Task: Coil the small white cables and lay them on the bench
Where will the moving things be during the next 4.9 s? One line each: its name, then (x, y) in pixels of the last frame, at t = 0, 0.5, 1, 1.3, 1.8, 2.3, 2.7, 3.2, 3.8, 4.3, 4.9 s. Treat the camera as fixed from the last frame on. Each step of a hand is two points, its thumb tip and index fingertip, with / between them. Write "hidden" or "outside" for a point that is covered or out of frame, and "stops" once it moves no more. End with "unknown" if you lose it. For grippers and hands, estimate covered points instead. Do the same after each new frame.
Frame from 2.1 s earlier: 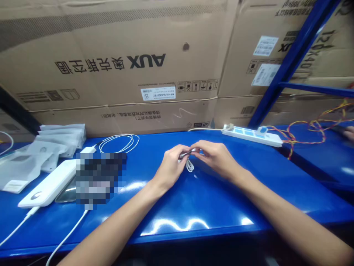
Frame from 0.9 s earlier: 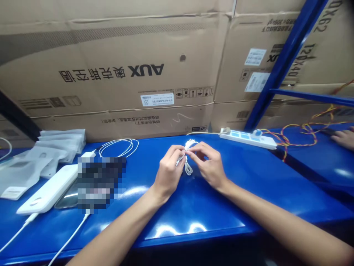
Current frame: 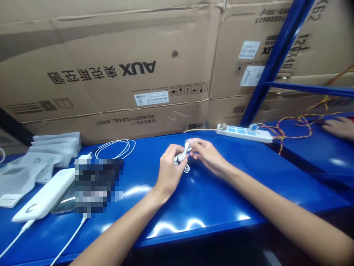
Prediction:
small white coiled cable: (186, 168) (186, 168) (183, 163) stops
small white coiled cable: (184, 151) (191, 156) stops
left hand: (189, 156)/(188, 154) (176, 181)/(177, 144) (180, 176)/(177, 148) (181, 173)/(180, 147) (180, 172)/(178, 146) (156, 142)/(149, 156) (158, 141)/(150, 156) (162, 144)/(152, 158) (163, 147)/(152, 160) (160, 147)/(149, 160) (165, 151)/(162, 161)
right hand: (187, 141)/(186, 144) (188, 151)/(187, 144) (189, 175)/(180, 151) (183, 174)/(177, 154) (183, 173)/(178, 153) (199, 140)/(213, 148) (199, 136)/(211, 149) (196, 138)/(208, 150) (193, 143)/(205, 153) (193, 142)/(205, 153) (194, 142)/(198, 153)

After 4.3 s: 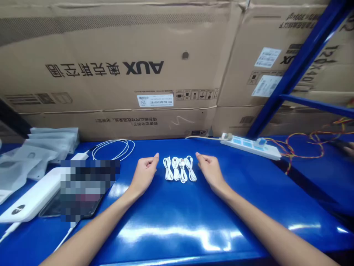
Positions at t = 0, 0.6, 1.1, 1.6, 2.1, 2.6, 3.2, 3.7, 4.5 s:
left hand: (160, 155)/(147, 168) (164, 159)/(161, 170) (166, 163)/(165, 169) (166, 163)/(165, 170) (167, 163)/(164, 172) stops
right hand: (195, 153)/(207, 165) (196, 153)/(200, 164) (198, 156)/(197, 165) (198, 157)/(196, 166) stops

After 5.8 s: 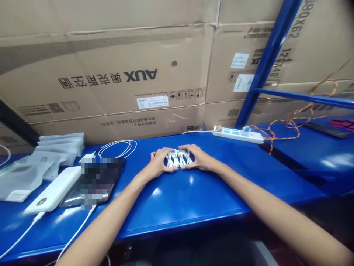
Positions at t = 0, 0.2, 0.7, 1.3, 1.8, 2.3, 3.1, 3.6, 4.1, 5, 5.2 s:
small white coiled cable: (170, 160) (171, 160) (171, 159) (171, 159) (170, 160) (169, 159) (176, 148) stops
left hand: (178, 170)/(176, 151) (178, 169)/(176, 152) (177, 169)/(175, 152) (177, 168)/(176, 152) (178, 169)/(176, 153) (165, 150)/(164, 156) (177, 150)/(175, 147) (178, 150)/(178, 148) (178, 150)/(176, 149) (177, 150)/(178, 147) (177, 151)/(180, 148)
right hand: (182, 170)/(178, 149) (182, 169)/(178, 149) (182, 169)/(179, 150) (182, 169)/(178, 150) (182, 169)/(178, 150) (181, 165)/(179, 148) (175, 152)/(177, 154) (177, 152)/(179, 152) (177, 151)/(178, 151) (176, 156)/(178, 155) (178, 154)/(179, 156)

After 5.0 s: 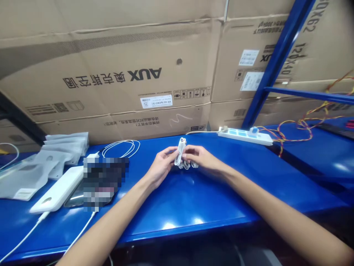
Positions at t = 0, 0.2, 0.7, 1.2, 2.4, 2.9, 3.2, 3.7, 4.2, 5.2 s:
small white coiled cable: (180, 151) (181, 152) (165, 142) (170, 149) (174, 144) (172, 143) (178, 144) (177, 147) (176, 153) (167, 166)
small white coiled cable: (181, 166) (181, 166) (181, 166) (181, 166) (181, 166) (181, 166) (181, 166) (181, 166) (179, 163) (177, 159)
left hand: (181, 151)/(182, 148) (181, 152)/(184, 149) (169, 144)/(169, 142) (172, 144)/(174, 148) (164, 140)/(169, 135) (153, 139)/(157, 132) (170, 141)/(173, 134) (176, 146)/(177, 138) (174, 149)/(182, 149) (177, 171)/(176, 169)
right hand: (180, 157)/(181, 156) (182, 156)/(183, 158) (179, 152)/(178, 155) (178, 146)/(177, 150) (186, 138)/(190, 145) (195, 132)/(193, 137) (184, 142)/(186, 146) (183, 145)/(181, 151) (177, 149)/(178, 156) (178, 164)/(185, 163)

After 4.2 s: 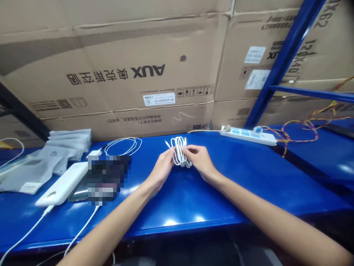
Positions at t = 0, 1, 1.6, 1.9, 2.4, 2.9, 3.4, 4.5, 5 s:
small white coiled cable: (179, 151) (169, 164) (171, 166) stops
small white coiled cable: (182, 158) (180, 156) (178, 153) (173, 143) (178, 148) (177, 149) (175, 148) (167, 148) (172, 150)
left hand: (176, 147)/(184, 147) (178, 169)/(178, 167) (178, 154)/(181, 163) (176, 145)/(179, 150) (183, 152)/(184, 156) (181, 150)/(183, 150) (175, 146)/(180, 148) (166, 144)/(171, 150) (179, 150)/(179, 154)
right hand: (179, 147)/(180, 154) (180, 163)/(187, 162) (181, 154)/(185, 156) (179, 150)/(181, 148) (180, 147)/(183, 151) (179, 149)/(181, 150) (181, 151)/(183, 154) (181, 148)/(181, 149) (177, 146)/(175, 149)

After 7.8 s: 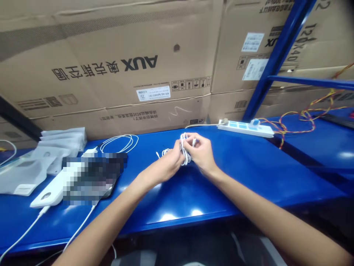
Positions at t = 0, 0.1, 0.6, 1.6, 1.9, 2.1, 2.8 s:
small white coiled cable: (185, 149) (186, 148) (187, 146) (176, 142) (172, 141) (171, 145) (172, 142)
left hand: (184, 156)/(187, 145) (181, 156)/(187, 144) (181, 151)/(188, 148) (179, 142)/(181, 140) (176, 142)/(175, 138) (176, 142)/(175, 139) (172, 140)/(170, 136)
right hand: (181, 141)/(185, 144) (183, 139)/(186, 143) (184, 136)/(188, 142) (175, 143)/(175, 135) (176, 148)/(170, 134) (180, 156)/(169, 141) (187, 129)/(184, 136)

